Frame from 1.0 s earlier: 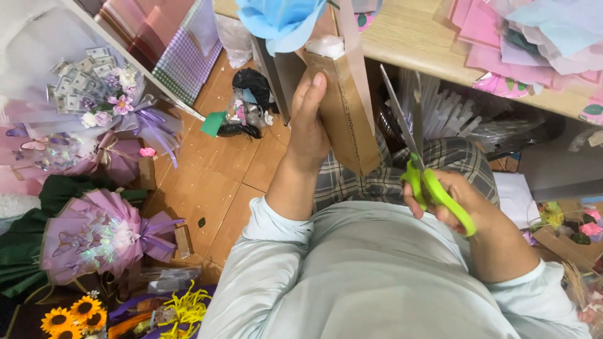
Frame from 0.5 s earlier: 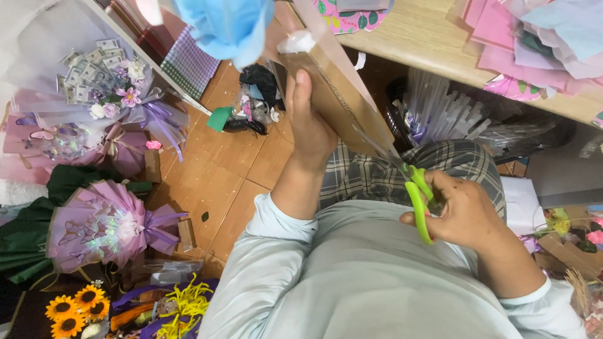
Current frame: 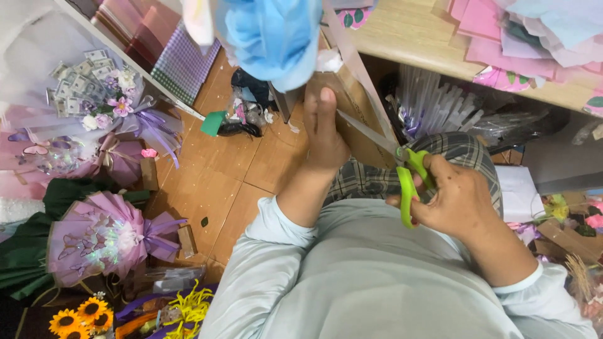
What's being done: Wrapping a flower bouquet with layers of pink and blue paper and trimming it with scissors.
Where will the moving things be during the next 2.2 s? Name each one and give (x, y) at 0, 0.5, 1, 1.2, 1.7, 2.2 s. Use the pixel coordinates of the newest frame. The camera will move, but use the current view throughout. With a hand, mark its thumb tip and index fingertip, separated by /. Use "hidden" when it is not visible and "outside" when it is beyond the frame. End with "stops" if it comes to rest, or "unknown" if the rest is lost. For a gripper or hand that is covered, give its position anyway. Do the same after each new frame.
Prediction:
blue flower bouquet with cardboard base: (325, 68) (348, 64) (344, 69) (345, 67) (351, 62) (366, 63)
green-handled scissors: (400, 153) (407, 148) (405, 144) (407, 140) (406, 150) (405, 145)
left hand: (324, 93)/(329, 63) (346, 86)/(352, 65) (347, 87)/(354, 78) (348, 85)/(354, 82) (348, 81)/(343, 48) (362, 83)/(362, 64)
right hand: (392, 202)/(427, 175) (395, 195)/(432, 171) (404, 182)/(426, 170) (404, 178)/(427, 170) (409, 197)/(414, 195) (392, 189)/(414, 181)

